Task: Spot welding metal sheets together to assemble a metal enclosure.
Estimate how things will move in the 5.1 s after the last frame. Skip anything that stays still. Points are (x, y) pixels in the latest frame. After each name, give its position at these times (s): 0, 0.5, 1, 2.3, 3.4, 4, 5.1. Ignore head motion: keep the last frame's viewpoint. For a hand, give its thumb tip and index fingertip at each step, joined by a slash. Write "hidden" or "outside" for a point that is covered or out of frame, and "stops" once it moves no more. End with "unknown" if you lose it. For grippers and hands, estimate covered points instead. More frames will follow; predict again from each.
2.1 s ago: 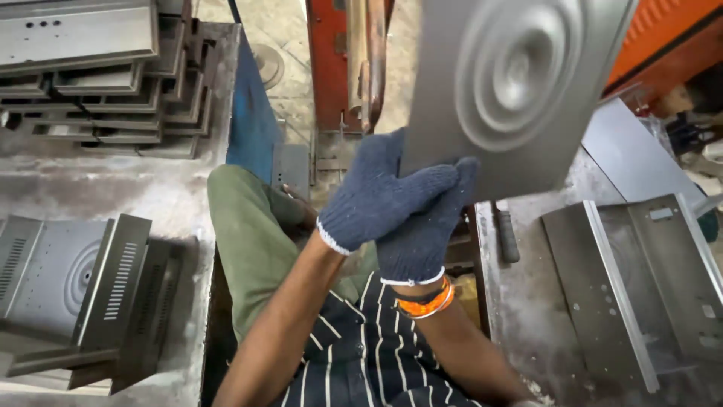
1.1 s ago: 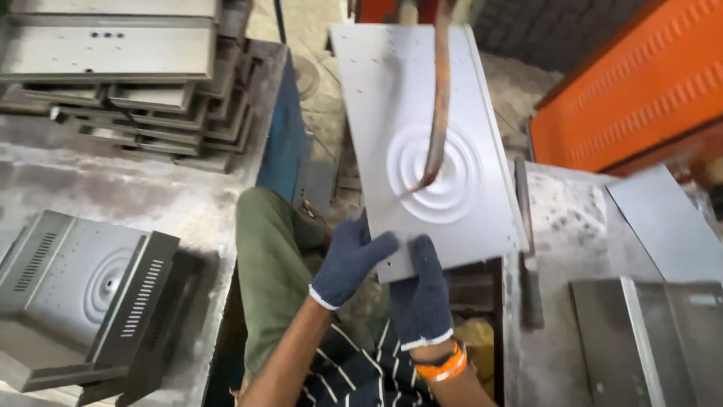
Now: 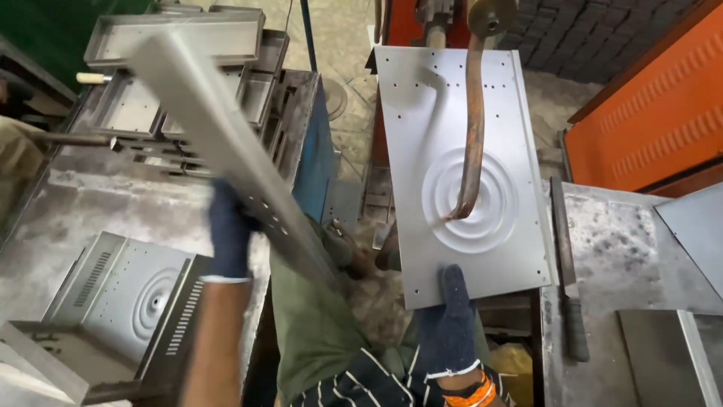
metal enclosure body with embossed rings: (461, 172) (457, 155) (456, 159) (448, 153) (456, 156) (494, 147) (524, 115)
narrow flanged metal panel with holes: (235, 161) (245, 141) (365, 215) (386, 176) (455, 172) (468, 151) (472, 116)
left hand: (217, 183)/(244, 183) (284, 205)/(309, 208) (334, 194)/(362, 205) (351, 154)/(382, 149) (415, 222)/(376, 170) (434, 191)/(410, 134) (459, 141)/(436, 95)
right hand: (452, 272)/(447, 256) (464, 261)/(451, 248) (466, 260)/(456, 245) (462, 258)/(468, 242) (460, 284)/(467, 259) (519, 240)/(521, 217) (547, 222)/(546, 204)

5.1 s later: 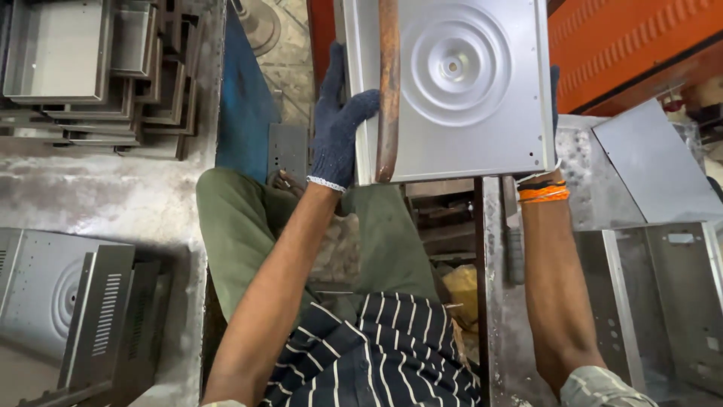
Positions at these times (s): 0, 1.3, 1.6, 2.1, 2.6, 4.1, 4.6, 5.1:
metal enclosure body with embossed rings: (450, 57) (436, 57) (390, 101) (345, 107) (340, 105) (451, 79) (461, 72) (456, 75)
narrow flanged metal panel with holes: (355, 74) (344, 72) (305, 141) (303, 186) (332, 204) (449, 181) stops
left hand: (373, 100)/(341, 42) (361, 108)/(333, 67) (367, 188)/(315, 144) (383, 200)/(341, 187) (179, 150)/(188, 132) (335, 139)/(312, 98) (340, 134)/(322, 88) (334, 132)/(319, 91)
right hand: (488, 172)/(487, 153) (484, 99)/(486, 82) (486, 104)/(489, 87) (449, 160)/(444, 130) (466, 139)/(453, 129) (584, 102)/(574, 92) (593, 102)/(582, 91) (585, 102)/(577, 91)

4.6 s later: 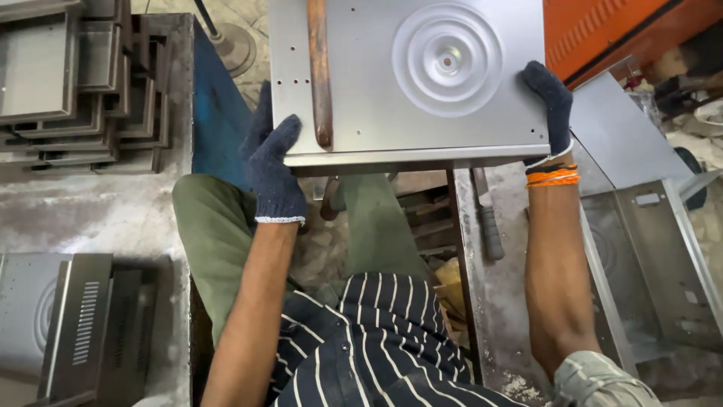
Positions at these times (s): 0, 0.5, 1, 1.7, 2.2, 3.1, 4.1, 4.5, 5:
metal enclosure body with embossed rings: (409, 62) (404, 66) (409, 75) (441, 67) (438, 73) (367, 70) (286, 79) (269, 76) (246, 76)
narrow flanged metal panel with holes: (416, 162) (412, 165) (419, 169) (451, 157) (454, 163) (381, 165) (295, 174) (286, 173) (260, 172)
left hand: (292, 128)/(272, 88) (286, 127)/(270, 90) (294, 135)/(275, 96) (375, 168)/(298, 93) (317, 155)/(307, 110) (296, 176)/(248, 121) (201, 184)/(164, 138) (154, 168)/(146, 139) (136, 154)/(121, 134)
right hand: (544, 82)/(532, 72) (535, 81)/(527, 72) (543, 94)/(532, 83) (559, 79)/(556, 68) (569, 76)/(561, 67) (497, 77)/(485, 68) (411, 78)/(380, 71) (395, 82)/(373, 73) (374, 89)/(356, 72)

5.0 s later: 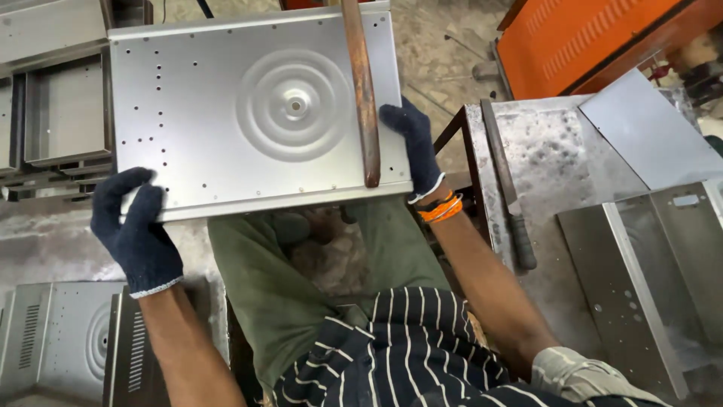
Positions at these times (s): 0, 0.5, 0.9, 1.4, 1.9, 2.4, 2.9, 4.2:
metal enclosure body with embossed rings: (258, 111) (255, 121) (357, 122) (376, 125) (392, 156) (401, 152) (406, 153) (428, 166)
narrow flanged metal panel with holes: (277, 205) (275, 210) (364, 206) (333, 193) (312, 177) (312, 177) (317, 179) (348, 198)
left hand: (155, 196)/(140, 178) (148, 198)/(134, 180) (199, 207)/(224, 168) (298, 157)/(285, 156) (321, 146)/(306, 132) (321, 146)/(309, 130) (323, 142)/(314, 119) (326, 139)/(333, 147)
right hand: (387, 114)/(367, 96) (380, 121)/(369, 106) (494, 123)/(486, 120) (432, 160)/(418, 157) (386, 131)/(396, 110) (362, 123)/(382, 135) (366, 126)/(388, 136) (375, 136)/(412, 151)

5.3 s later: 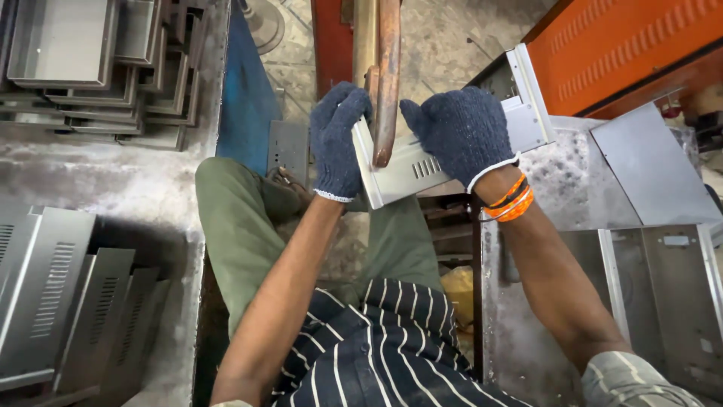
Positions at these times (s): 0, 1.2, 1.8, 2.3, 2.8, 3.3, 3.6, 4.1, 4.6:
metal enclosure body with embossed rings: (452, 147) (441, 120) (447, 129) (445, 169) (431, 237) (375, 228) (267, 236) (290, 209) (292, 139)
narrow flanged metal panel with holes: (366, 164) (355, 130) (358, 143) (350, 185) (310, 234) (372, 206) (374, 218) (398, 236) (387, 171)
left hand: (359, 99)/(362, 116) (353, 68)/(356, 89) (351, 76)/(356, 94) (332, 118)/(345, 121) (213, 150)/(240, 131) (210, 203)/(212, 191) (250, 158)/(250, 219) (378, 171)/(347, 193) (348, 91)/(316, 114)
right hand: (404, 106)/(433, 130) (396, 77)/(425, 100) (398, 94)/(425, 115) (393, 132)/(426, 154) (433, 180)/(427, 212) (489, 204)/(479, 202) (464, 198)/(458, 178) (395, 177)/(400, 178) (405, 116)/(398, 130)

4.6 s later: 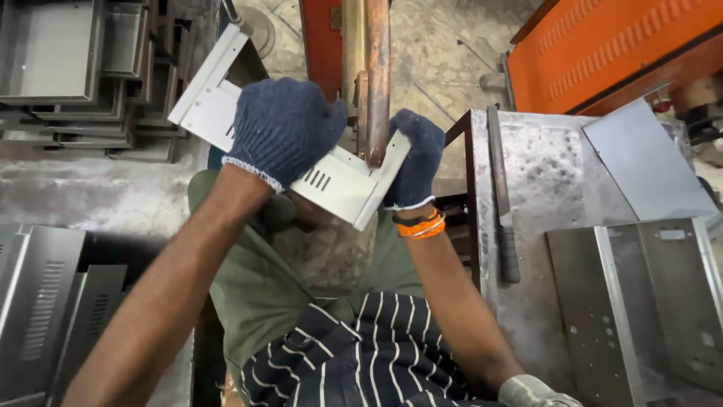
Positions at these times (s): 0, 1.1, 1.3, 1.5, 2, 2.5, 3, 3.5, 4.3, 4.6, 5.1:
metal enclosure body with embossed rings: (288, 153) (281, 141) (282, 142) (282, 146) (289, 130) (298, 116) (299, 118) (299, 127) (286, 203) (305, 280) outside
narrow flanged metal panel with holes: (383, 181) (382, 181) (379, 180) (378, 185) (389, 156) (397, 135) (392, 141) (392, 151) (404, 224) (458, 275) outside
left hand: (342, 104)/(311, 127) (336, 104)/(313, 113) (339, 99)/(312, 116) (337, 103)/(315, 119) (345, 82)/(318, 104) (346, 67)/(322, 82) (347, 71)/(322, 87) (345, 81)/(322, 101) (344, 150)/(324, 175) (356, 206)/(335, 250) outside
right hand: (400, 126)/(393, 140) (388, 119)/(392, 103) (386, 120)/(391, 101) (387, 119)/(390, 101) (387, 102)/(385, 88) (394, 91)/(399, 72) (409, 86)/(399, 82) (401, 102)/(400, 89) (397, 158)/(401, 168) (513, 180)/(425, 199) outside

